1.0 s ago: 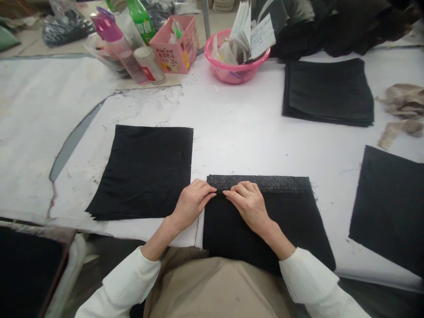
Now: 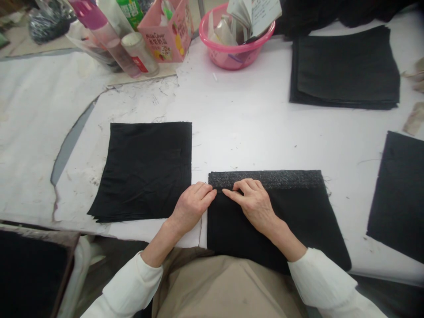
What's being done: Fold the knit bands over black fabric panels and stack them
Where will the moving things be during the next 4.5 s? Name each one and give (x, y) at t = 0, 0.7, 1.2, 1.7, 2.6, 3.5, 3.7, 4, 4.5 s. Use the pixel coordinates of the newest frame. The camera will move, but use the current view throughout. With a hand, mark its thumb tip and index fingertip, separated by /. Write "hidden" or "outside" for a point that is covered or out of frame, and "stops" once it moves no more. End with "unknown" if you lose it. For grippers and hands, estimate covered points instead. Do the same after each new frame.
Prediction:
left hand: (211, 197)/(216, 195) (210, 198)/(215, 194) (214, 203)/(221, 193) (214, 204)/(224, 194) (219, 205)/(231, 193) (228, 202)/(243, 192) (231, 200)/(246, 191) (236, 200)/(253, 191) (245, 199)/(262, 191)
right hand: (234, 195)/(224, 191) (233, 196)/(222, 191) (232, 197)/(223, 192) (244, 197)/(235, 192) (248, 196)/(240, 192) (267, 196)/(257, 191) (270, 196)/(261, 191) (275, 196)/(265, 191) (283, 196)/(274, 192)

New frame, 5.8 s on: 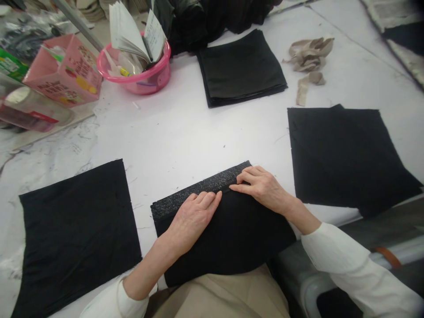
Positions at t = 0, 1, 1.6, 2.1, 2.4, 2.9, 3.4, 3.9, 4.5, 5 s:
left hand: (206, 207)/(221, 193) (219, 202)/(233, 189) (229, 197)/(240, 186) (236, 194)/(248, 182) (235, 194)/(248, 181) (238, 193)/(251, 180) (241, 193)/(254, 179) (239, 194)/(249, 182) (241, 194)/(252, 180) (218, 207)/(225, 193)
right hand: (241, 187)/(232, 187) (253, 181)/(242, 182) (261, 179)/(248, 179) (265, 177)/(253, 176) (266, 173)/(258, 167) (264, 176)/(255, 177) (270, 174)/(260, 170) (264, 178)/(256, 176) (268, 180)/(256, 177) (269, 183)/(252, 176)

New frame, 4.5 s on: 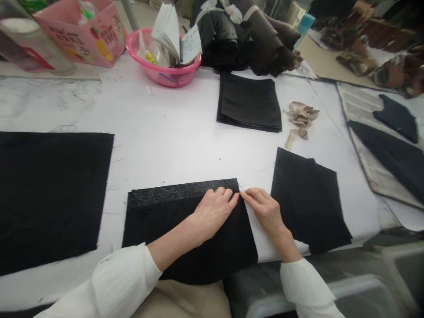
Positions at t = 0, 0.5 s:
left hand: (225, 206)/(237, 197) (201, 212)/(210, 201)

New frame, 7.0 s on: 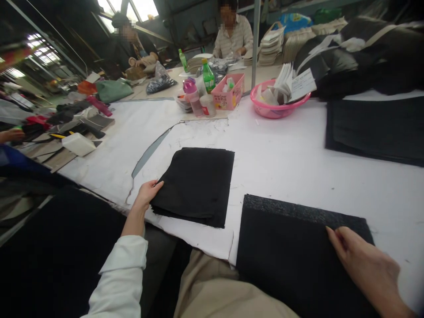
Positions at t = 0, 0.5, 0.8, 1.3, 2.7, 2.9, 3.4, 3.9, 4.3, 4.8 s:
left hand: (165, 182)/(163, 184) (166, 180)/(164, 182) (165, 182)/(165, 183) (166, 182)/(164, 185) (195, 201)/(197, 196) (204, 208)/(208, 205) stops
right hand: (329, 234)/(349, 248) (330, 234)/(343, 239) (254, 235)/(249, 226) (213, 230)/(210, 226) (215, 228)/(211, 227) (216, 225)/(213, 227) (226, 156)/(226, 157) (221, 151)/(225, 153) (223, 151)/(226, 153) (225, 151)/(227, 153)

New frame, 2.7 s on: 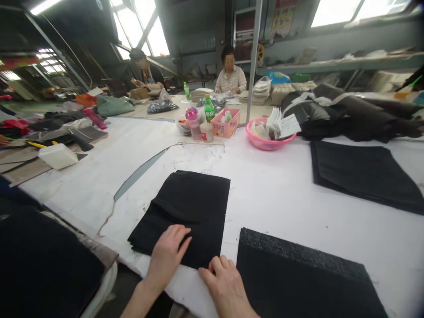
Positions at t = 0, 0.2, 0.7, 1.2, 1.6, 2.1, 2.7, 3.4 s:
left hand: (186, 235)/(188, 230) (195, 245)/(200, 241) (192, 243)/(198, 240) (193, 242)/(198, 239) stops
right hand: (206, 273)/(201, 271) (207, 269)/(205, 272) (222, 184)/(222, 184) (217, 177)/(221, 180) stops

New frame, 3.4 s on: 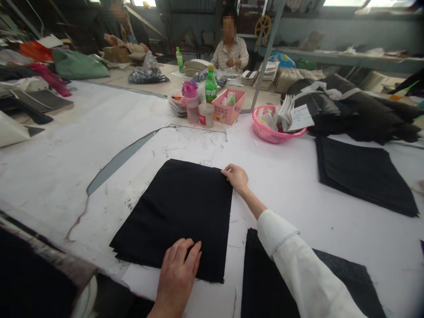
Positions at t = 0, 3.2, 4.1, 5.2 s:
black fabric panel: (182, 215) (199, 231) stops
black fabric panel: (278, 287) outside outside outside
right hand: (223, 170)/(226, 173) outside (278, 293)/(278, 288) (283, 297)/(287, 294)

